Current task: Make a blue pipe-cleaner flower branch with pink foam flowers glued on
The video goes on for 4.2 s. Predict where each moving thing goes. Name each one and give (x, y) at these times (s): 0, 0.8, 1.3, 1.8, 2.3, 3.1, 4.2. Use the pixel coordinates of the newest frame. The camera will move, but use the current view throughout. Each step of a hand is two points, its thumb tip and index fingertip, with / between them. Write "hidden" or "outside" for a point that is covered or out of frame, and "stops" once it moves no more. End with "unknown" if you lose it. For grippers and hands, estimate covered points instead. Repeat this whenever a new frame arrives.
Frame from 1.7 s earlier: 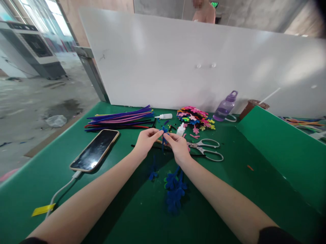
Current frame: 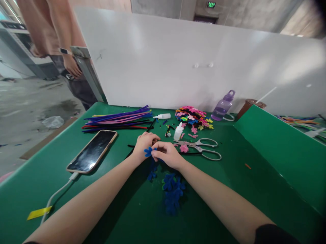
blue pipe-cleaner flower with stem: (149, 152) (166, 136) (167, 135) (162, 134) (162, 132) (161, 133) (168, 132)
left hand: (156, 145)/(160, 142) (160, 143)/(161, 146) (159, 143)/(162, 142) (160, 137)/(161, 134) (160, 133)/(160, 135) (161, 134)/(160, 138) (163, 139)/(165, 140)
right hand: (152, 153)/(152, 154) (166, 135)/(167, 138) (168, 134)/(168, 136) (164, 135)/(164, 136) (165, 134)/(163, 135) (163, 136)/(161, 137) (169, 132)/(168, 136)

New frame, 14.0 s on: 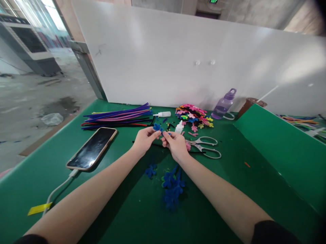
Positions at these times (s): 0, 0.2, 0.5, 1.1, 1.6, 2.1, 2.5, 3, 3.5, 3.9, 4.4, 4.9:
blue pipe-cleaner flower with stem: (158, 128) (158, 128) (158, 127) (158, 131) (154, 131) (153, 131) (153, 130) (152, 130) (152, 131) (149, 129) (151, 130) (152, 130)
left hand: (161, 132)/(161, 134) (161, 132)/(160, 133) (161, 132)/(160, 132) (157, 127)/(161, 136) (162, 131)/(161, 135) (161, 131)/(159, 136) (159, 130)/(157, 136) (159, 129)/(156, 135) (160, 130)/(159, 133) (156, 127)/(154, 134) (159, 129)/(156, 136) (160, 130)/(158, 137)
right hand: (164, 132)/(163, 136) (163, 132)/(164, 137) (162, 132)/(163, 137) (166, 135)/(163, 135) (165, 133)/(163, 137) (165, 132)/(163, 138) (164, 133)/(161, 136) (162, 136)/(162, 135) (163, 133)/(164, 138) (166, 132)/(164, 130) (163, 135)/(162, 134) (166, 132)/(164, 138)

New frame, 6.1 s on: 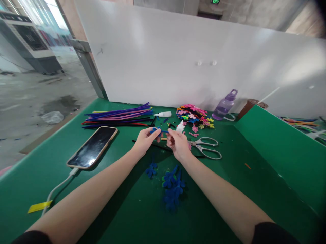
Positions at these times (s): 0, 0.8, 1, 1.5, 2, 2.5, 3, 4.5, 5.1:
blue pipe-cleaner flower with stem: (155, 130) (154, 129) (153, 129) (153, 132) (159, 130) (161, 131) (162, 132) (156, 130) (152, 128)
left hand: (161, 130)/(162, 136) (158, 128)/(160, 135) (159, 129)/(159, 136) (160, 130)/(159, 138) (157, 127)/(159, 132) (159, 129)/(160, 131) (159, 130)/(159, 133) (161, 132)/(161, 133) (157, 128)/(157, 130)
right hand: (169, 129)/(169, 136) (166, 134)/(164, 132) (166, 134)/(164, 135) (167, 136)/(164, 138) (167, 136)/(165, 136) (163, 134)/(162, 135) (163, 135)/(161, 136) (163, 135)/(160, 140) (162, 135)/(160, 139)

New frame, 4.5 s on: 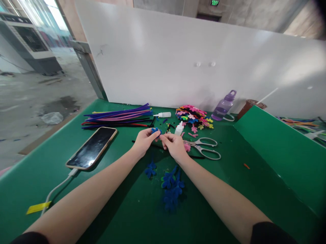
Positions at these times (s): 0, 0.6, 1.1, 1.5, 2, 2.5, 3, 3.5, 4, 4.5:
blue pipe-cleaner flower with stem: (155, 131) (151, 129) (152, 127) (152, 128) (158, 129) (158, 128) (151, 169) stops
left hand: (161, 133)/(160, 134) (156, 128)/(156, 130) (158, 129)/(159, 133) (157, 129)/(159, 131) (156, 127)/(157, 125) (153, 125)/(155, 123) (137, 121)/(139, 117) (141, 127)/(137, 119) (143, 125)/(139, 123) (143, 123)/(138, 119)
right hand: (162, 136)/(159, 141) (161, 136)/(159, 140) (162, 135)/(161, 137) (162, 135)/(162, 141) (166, 132)/(164, 136) (168, 131)/(166, 135) (158, 159)/(160, 163) (154, 155)/(153, 158) (154, 152)/(153, 156) (160, 144)/(158, 150)

